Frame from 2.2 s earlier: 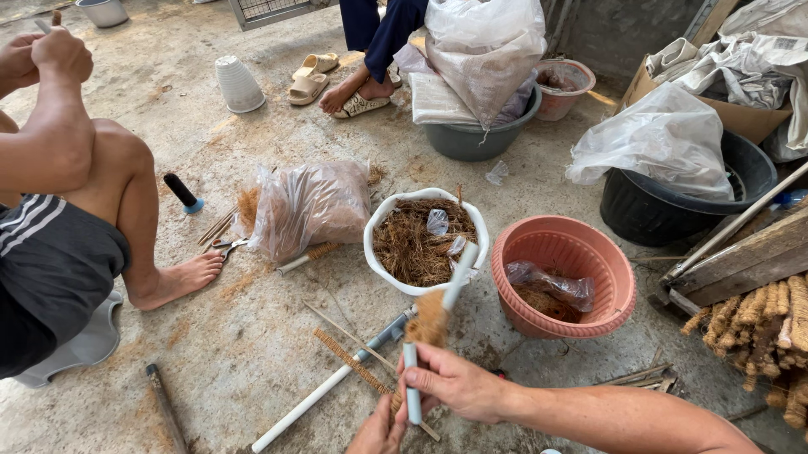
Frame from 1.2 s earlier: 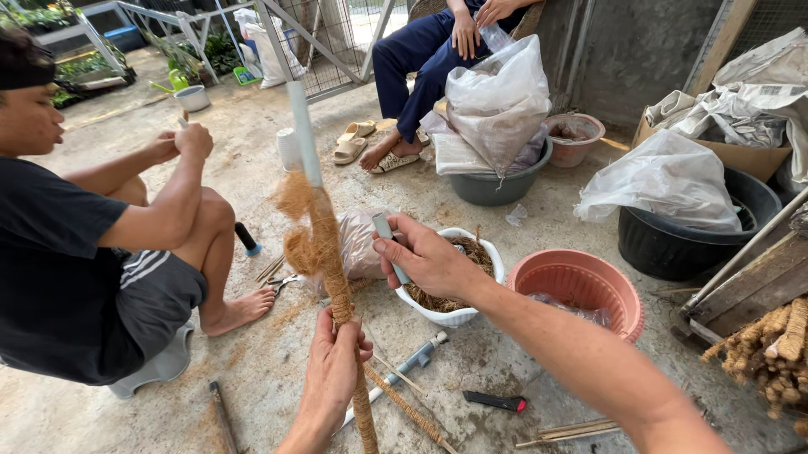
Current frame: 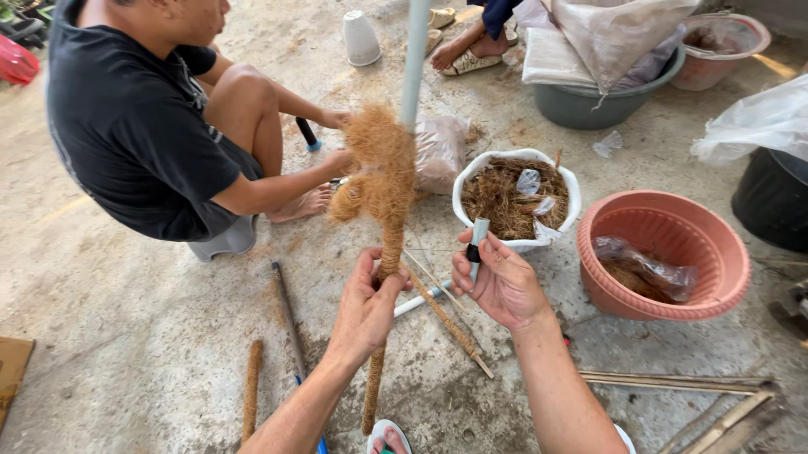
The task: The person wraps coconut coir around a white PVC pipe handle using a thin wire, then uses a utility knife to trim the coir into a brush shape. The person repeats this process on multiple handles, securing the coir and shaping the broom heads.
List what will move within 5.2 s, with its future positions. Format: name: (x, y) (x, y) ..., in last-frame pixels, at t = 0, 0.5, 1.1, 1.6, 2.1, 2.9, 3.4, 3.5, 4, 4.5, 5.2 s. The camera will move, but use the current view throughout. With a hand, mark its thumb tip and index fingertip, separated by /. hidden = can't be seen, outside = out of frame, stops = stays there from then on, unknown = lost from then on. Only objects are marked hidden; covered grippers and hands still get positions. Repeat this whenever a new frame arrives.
coir-wrapped PVC pole: (391, 250) (398, 253) (401, 255) (407, 249) (441, 257) (433, 256) (434, 258) (435, 260) (433, 258) (441, 263) (453, 270)
short gray pipe spool with black thread: (476, 248) (479, 252) (460, 290) (479, 294) (528, 291) (517, 295) (519, 285) (523, 268) (487, 270) (485, 268) (493, 273)
left hand: (402, 271)/(398, 256) (416, 274)/(398, 263) (419, 271)/(394, 239) (409, 265)/(403, 229) (438, 281)/(437, 260) (435, 281)/(424, 261) (440, 284)/(426, 266) (441, 283)/(427, 264) (438, 285)/(424, 264) (447, 290)/(431, 268) (443, 292)/(441, 277)
right hand: (488, 242)/(464, 239) (475, 255)/(474, 238) (440, 296)/(442, 278) (449, 295)/(456, 281) (503, 296)/(504, 258) (489, 296)/(487, 280) (494, 290)/(505, 260) (509, 277)/(503, 245) (489, 282)/(481, 259) (466, 276)/(474, 256) (466, 282)/(469, 246)

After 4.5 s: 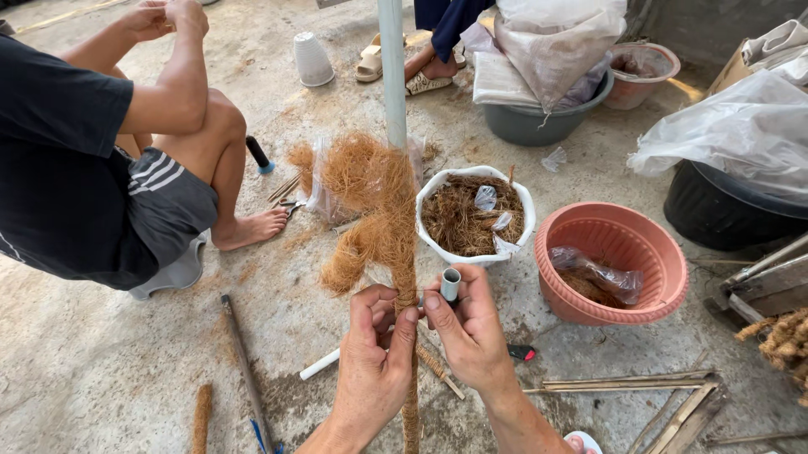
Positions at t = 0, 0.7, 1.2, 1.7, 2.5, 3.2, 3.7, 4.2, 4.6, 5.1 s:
coir-wrapped PVC pole: (405, 288) (418, 294) (412, 298) (407, 302) (410, 299) (404, 298) (396, 298) (403, 300) (379, 297) (378, 296)
short gray pipe spool with black thread: (449, 289) (458, 294) (452, 298) (445, 302) (448, 292) (440, 299) (424, 299) (424, 297) (404, 283) (403, 286)
left hand: (413, 315)/(395, 294) (409, 319)/(406, 304) (402, 320)/(396, 306) (402, 324)/(393, 314) (404, 324)/(391, 308) (402, 317)/(398, 289) (400, 314)/(388, 281) (408, 317)/(408, 292) (402, 323)/(391, 293) (402, 311)/(395, 291)
right hand: (431, 299)/(438, 277) (432, 305)/(433, 267) (425, 310)/(426, 274) (417, 316)/(417, 280) (427, 307)/(423, 275) (457, 297)/(426, 274) (423, 315)/(427, 286) (427, 300)/(420, 278) (410, 292)/(399, 273) (406, 293)/(399, 282)

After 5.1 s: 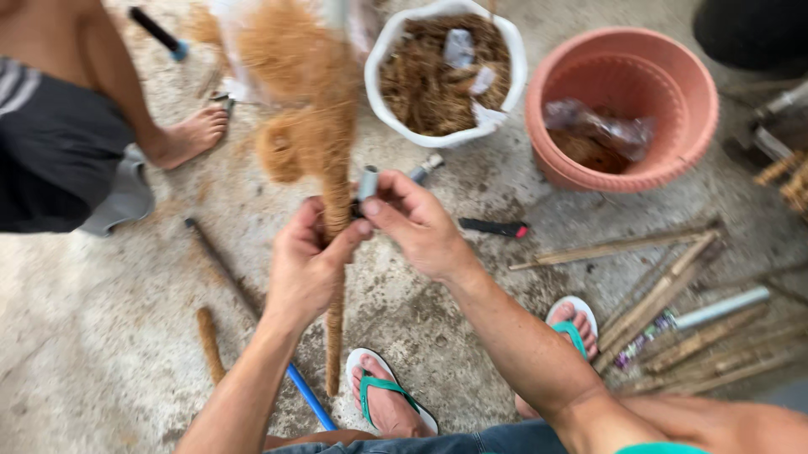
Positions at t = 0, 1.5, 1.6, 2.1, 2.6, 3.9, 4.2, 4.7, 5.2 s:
coir-wrapped PVC pole: (336, 212) (267, 226) (267, 221) (261, 226) (273, 235) (273, 245) (274, 248) (273, 261) (282, 262)
short gray pipe spool with black thread: (364, 195) (286, 207) (287, 204) (286, 208) (295, 220) (291, 245) (294, 247) (292, 260) (301, 263)
black utility knife: (492, 228) (387, 288) (387, 279) (380, 204) (321, 236) (336, 240) (359, 216) (356, 243) (360, 245)
left hand: (367, 225)/(356, 202) (285, 236)/(268, 216) (286, 233)/(271, 214) (284, 242)/(281, 224) (291, 256)/(280, 232) (289, 262)/(276, 244) (291, 267)/(278, 252) (291, 276)/(282, 261) (297, 280)/(286, 264)
right hand: (368, 203)/(357, 191) (390, 297)/(391, 277) (394, 299)/(383, 278) (381, 186)/(367, 187) (323, 253)/(302, 216) (332, 254)/(315, 225) (347, 226)/(335, 194) (345, 256)/(326, 223) (346, 256)/(331, 226)

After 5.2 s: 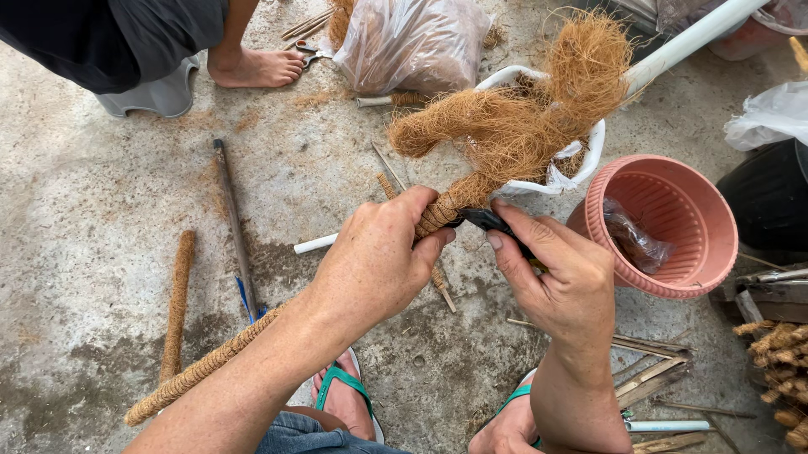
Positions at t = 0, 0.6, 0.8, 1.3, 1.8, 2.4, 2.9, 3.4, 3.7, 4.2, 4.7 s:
coir-wrapped PVC pole: (437, 213) (431, 213) (429, 212) (431, 213) (428, 208) (423, 205) (426, 215) (438, 206) (478, 186) (459, 181) (388, 153)
short gray pipe spool with black thread: (454, 222) hidden hidden hidden (450, 213) (439, 211) (447, 224) (444, 218) (498, 207) (466, 213) (389, 190)
black utility knife: (505, 231) (496, 232) (492, 229) (486, 235) (510, 233) (534, 243) (499, 230) (492, 231) (545, 231) (488, 251) (484, 273)
left hand: (446, 234)/(435, 216) (433, 232)/(415, 220) (431, 232)/(417, 215) (429, 235)/(416, 217) (427, 229)/(412, 212) (424, 229)/(410, 208) (436, 244)/(425, 229) (429, 224)/(435, 168) (478, 281)/(448, 279) (476, 193)/(464, 163) (415, 157)/(411, 154)
right hand: (493, 234)/(501, 203) (483, 238)/(488, 206) (482, 239)/(484, 210) (488, 235)/(471, 220) (499, 241)/(492, 212) (487, 251)/(514, 235) (484, 221)/(475, 174) (488, 198)/(468, 190) (564, 196)/(523, 182) (517, 200)/(480, 190) (457, 260)/(449, 248)

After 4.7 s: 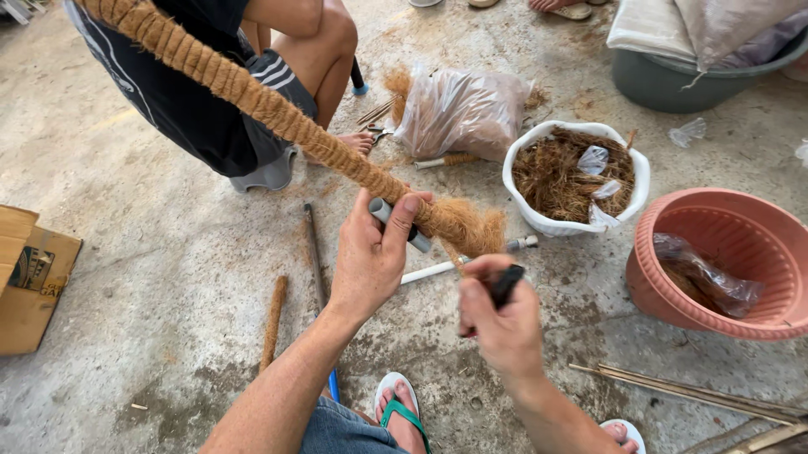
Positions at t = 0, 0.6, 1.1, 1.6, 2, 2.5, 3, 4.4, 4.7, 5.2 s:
coir-wrapped PVC pole: (398, 195) (426, 218) (428, 224) (429, 227) (433, 227) (436, 229) (430, 221) (429, 227) (431, 229) (438, 232)
short gray pipe spool with black thread: (400, 224) (418, 251) (419, 255) (418, 256) (420, 258) (423, 262) (412, 260) (406, 253) stops
black utility knife: (497, 294) (494, 257) (490, 261) (486, 265) (482, 269) (487, 284) (483, 275) (469, 275) stops
left hand: (415, 196)/(419, 194) (448, 235)/(443, 223) (452, 238)/(446, 222) (447, 245)/(443, 226) (449, 246)/(445, 228) (451, 250)/(453, 238) (432, 232)/(449, 207) (438, 240)/(443, 212) (439, 241)/(441, 225) (444, 244)/(453, 227)
right hand: (469, 282)/(466, 273) (493, 262)/(489, 227) (487, 266)/(483, 233) (482, 270)/(474, 236) (485, 271)/(476, 244) (491, 275)/(481, 254) (463, 291)/(466, 250) (444, 287)/(456, 253) (447, 287)/(457, 254) (453, 292)/(461, 257)

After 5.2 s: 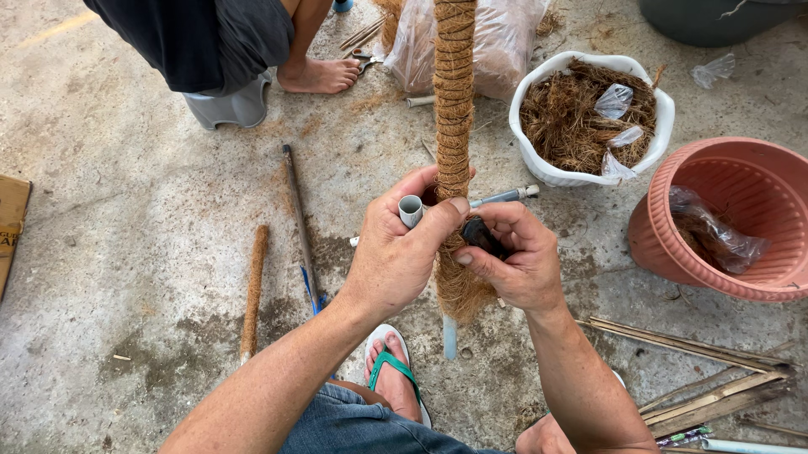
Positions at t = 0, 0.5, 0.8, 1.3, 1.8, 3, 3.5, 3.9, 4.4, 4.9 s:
coir-wrapped PVC pole: (452, 189) (459, 193) (451, 189) (447, 186) (449, 186) (452, 187) (449, 186) (437, 180) stops
black utility knife: (484, 240) (485, 244) (485, 237) (490, 238) (490, 238) (492, 235) (486, 234) (500, 230) (485, 231) (483, 230)
left hand: (459, 204)/(471, 183) (464, 210)/(480, 181) (459, 203)/(470, 181) (454, 195)/(464, 173) (460, 197)/(466, 173) (462, 197)/(460, 174) (456, 198)/(457, 174) (442, 188)/(441, 168) stops
right hand: (464, 254)/(474, 215) (470, 263)/(477, 220) (464, 257)/(469, 215) (459, 258)/(469, 202) (460, 256)/(471, 205) (458, 246)/(475, 205) (460, 251)/(472, 208) (479, 237)/(483, 188) (468, 237)/(475, 194) (466, 236)/(471, 193)

